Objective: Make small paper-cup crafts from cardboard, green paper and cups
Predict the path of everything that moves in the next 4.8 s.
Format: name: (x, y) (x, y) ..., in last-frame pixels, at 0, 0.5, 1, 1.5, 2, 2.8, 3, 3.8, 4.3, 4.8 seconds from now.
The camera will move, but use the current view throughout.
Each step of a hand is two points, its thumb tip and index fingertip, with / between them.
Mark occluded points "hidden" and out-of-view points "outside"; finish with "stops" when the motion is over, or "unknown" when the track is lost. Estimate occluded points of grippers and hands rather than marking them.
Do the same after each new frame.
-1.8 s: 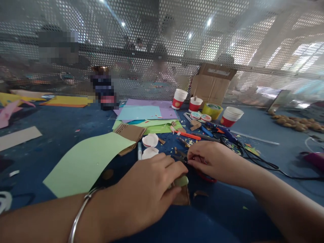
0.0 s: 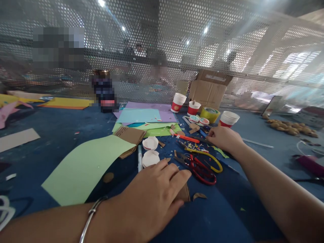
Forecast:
black craft knife: (206, 142) (205, 145) (209, 141) (201, 139) (191, 162) (190, 164) (191, 165) (190, 167) (191, 147) (201, 144)
left hand: (183, 200)/(191, 177) (183, 201)/(192, 176) (172, 187)/(189, 174) (177, 194)/(187, 194) (176, 199)/(182, 196) (176, 202)/(182, 197) (176, 199)/(181, 197) (175, 198)/(182, 198) (176, 201)/(182, 193) (178, 203)/(184, 195)
right hand: (208, 137)/(210, 139) (205, 143)/(208, 144) (207, 138)/(208, 138) (204, 137)/(207, 142) (195, 166)/(196, 174) (193, 170)/(196, 178) (192, 173)/(194, 180) (189, 171)/(197, 183) (200, 148)/(201, 154) (203, 145)/(205, 145)

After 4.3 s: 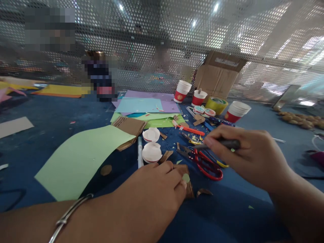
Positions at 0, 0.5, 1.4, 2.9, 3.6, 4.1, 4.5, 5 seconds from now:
black craft knife: (219, 144) (212, 138) hidden hidden hidden hidden hidden hidden
orange craft knife: (193, 131) (193, 131) (191, 132) (201, 161) (199, 162) stops
right hand: (208, 141)/(208, 148) (210, 137)/(212, 138) (199, 132)/(196, 132) (199, 158)/(200, 163) (199, 158)/(199, 164) stops

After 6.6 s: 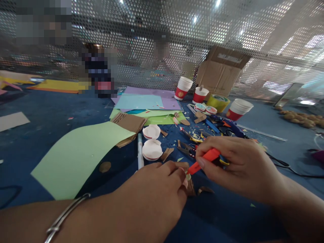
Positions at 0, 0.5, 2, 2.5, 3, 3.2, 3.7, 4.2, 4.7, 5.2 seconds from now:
left hand: (177, 196)/(185, 188) (179, 199)/(185, 187) (181, 199)/(185, 189) (176, 198)/(184, 189) (177, 200)/(184, 190) (179, 198)/(185, 188) (177, 197)/(185, 189) (180, 201)/(184, 189) (180, 202)/(184, 188) (183, 200)/(184, 190)

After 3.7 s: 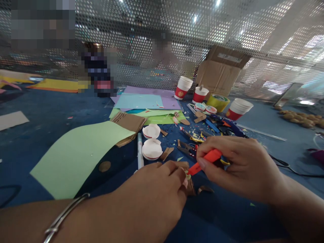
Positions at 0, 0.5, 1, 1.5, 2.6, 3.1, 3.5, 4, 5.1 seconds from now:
green paper sword with cardboard crossguard: (187, 176) (187, 177) (187, 176) (186, 175) (187, 176) (186, 175) (184, 172) (181, 166) (169, 129)
orange craft knife: (205, 162) (204, 162) (205, 161) (205, 163) (206, 156) (208, 140) (211, 126) (210, 123) (199, 128)
left hand: (177, 196)/(184, 188) (179, 200)/(183, 189) (180, 201)/(184, 188) (183, 199)/(184, 189) (184, 201)/(186, 188) (177, 191)/(186, 184) (179, 183)/(197, 177) (183, 168)/(191, 141) (173, 130)/(159, 116)
right hand: (200, 159)/(201, 163) (200, 159)/(201, 163) (202, 158)/(203, 162) (200, 162)/(203, 167) (203, 154)/(203, 157) (206, 140)/(204, 140) (208, 129)/(204, 124) (210, 126)/(206, 121) (201, 132)/(203, 133)

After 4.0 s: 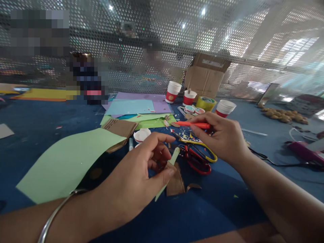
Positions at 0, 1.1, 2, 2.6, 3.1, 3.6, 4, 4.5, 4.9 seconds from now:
green paper sword with cardboard crossguard: (170, 167) (156, 133) (167, 174) stops
orange craft knife: (193, 125) (186, 130) (187, 128) (187, 131) (179, 135) (187, 132) (177, 127) (172, 129) (173, 131)
left hand: (170, 168)/(176, 143) (158, 134)/(146, 122) (157, 128)/(164, 129) (167, 123)/(166, 123) (165, 129)/(166, 131) (174, 133)/(172, 133) (163, 127)/(163, 128) (156, 122)/(162, 124) (170, 153)/(167, 152)
right hand: (194, 128)/(191, 124) (189, 133)/(190, 134) (189, 131)/(193, 133) (187, 133)/(191, 134) (181, 136)/(185, 137) (189, 128)/(192, 132) (189, 126)/(187, 124) (191, 126)/(189, 127) (187, 130)/(186, 131)

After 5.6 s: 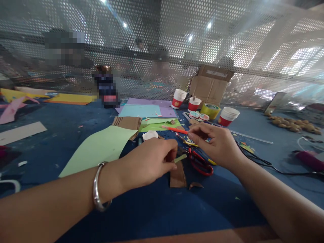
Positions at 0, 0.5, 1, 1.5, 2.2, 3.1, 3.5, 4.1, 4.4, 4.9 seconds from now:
green paper sword with cardboard crossguard: (177, 160) (177, 143) (180, 143) (182, 142) (180, 142) (179, 141) (181, 144) (180, 140) (181, 139) (183, 137)
left hand: (174, 164)/(171, 160) (178, 144)/(171, 130) (182, 140)/(172, 130) (181, 136)/(174, 128) (184, 142)/(174, 130) (183, 140)/(178, 143) (183, 139)/(179, 146) (184, 140)/(179, 144) (179, 136)/(177, 142) (173, 139)/(167, 142)
right hand: (189, 134)/(188, 136) (181, 143)/(182, 149) (181, 144)/(184, 150) (183, 142)/(185, 149) (180, 145)/(182, 148) (179, 146)/(181, 149) (180, 146)/(185, 152) (181, 142)/(183, 151) (182, 140)/(185, 149) (185, 138)/(188, 146)

